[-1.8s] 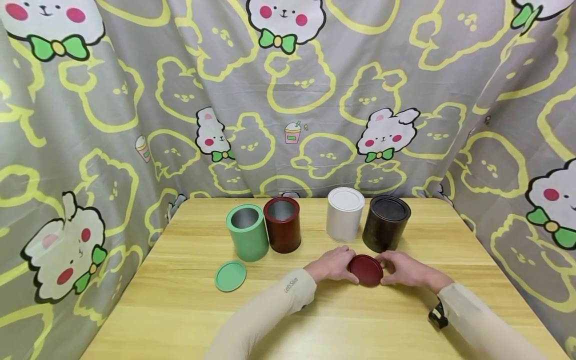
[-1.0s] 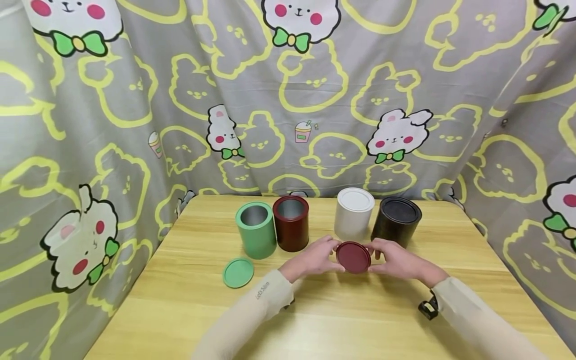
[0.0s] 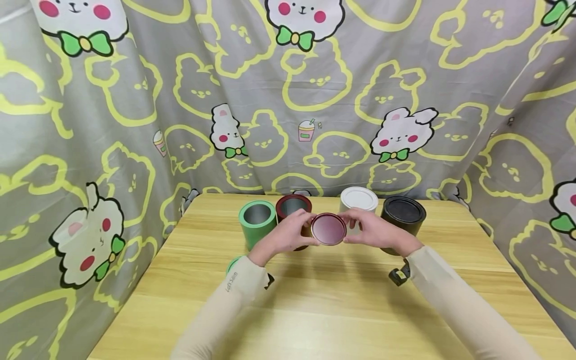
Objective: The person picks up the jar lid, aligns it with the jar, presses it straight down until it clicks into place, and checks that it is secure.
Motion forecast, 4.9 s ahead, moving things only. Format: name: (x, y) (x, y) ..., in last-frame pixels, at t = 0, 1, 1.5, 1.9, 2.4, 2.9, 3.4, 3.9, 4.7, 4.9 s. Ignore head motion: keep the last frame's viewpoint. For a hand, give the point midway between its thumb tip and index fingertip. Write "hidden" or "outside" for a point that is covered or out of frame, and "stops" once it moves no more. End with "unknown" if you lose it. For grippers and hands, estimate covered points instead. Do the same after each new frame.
dark red round lid: (328, 229) (302, 211) (296, 208) stops
left hand: (321, 233) (294, 213) (288, 210) stops
right hand: (340, 231) (314, 211) (308, 208) (306, 206) (306, 206) (307, 208) (306, 208) (305, 207) stops

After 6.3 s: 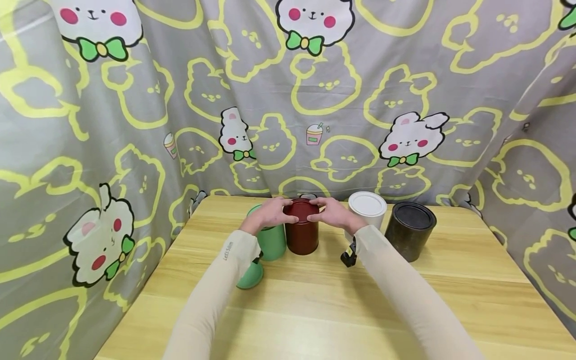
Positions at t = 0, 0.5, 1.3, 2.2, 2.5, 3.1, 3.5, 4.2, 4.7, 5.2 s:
green round lid: (249, 275) (249, 275) (249, 275) (249, 275) (249, 275) (249, 275) (249, 273) (254, 274) (260, 274) (262, 275)
left hand: (296, 211) (295, 211) (304, 207) (253, 221) (240, 237) (241, 267) (242, 273) (246, 279) (252, 280) (254, 282)
right hand: (308, 211) (309, 210) (319, 207) (306, 240) (295, 257) (274, 274) (269, 276) (270, 278) stops

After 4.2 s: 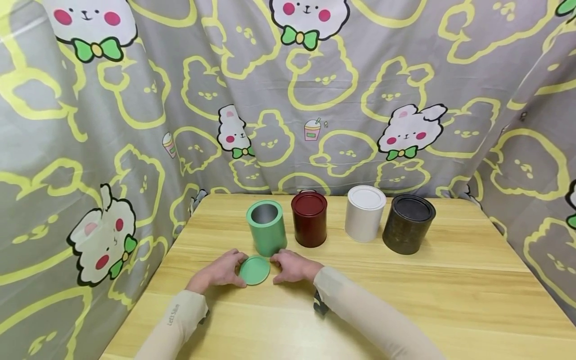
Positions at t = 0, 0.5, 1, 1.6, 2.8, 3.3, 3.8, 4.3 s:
green round lid: (255, 270) (260, 270) (263, 271) (268, 270) (279, 254) (277, 246) (271, 235) (268, 226)
left hand: (248, 276) (253, 276) (255, 278) (259, 276) (269, 260) (266, 251) (261, 239) (257, 228)
right hand: (271, 274) (274, 273) (275, 273) (280, 272) (292, 254) (289, 245) (284, 234) (281, 225)

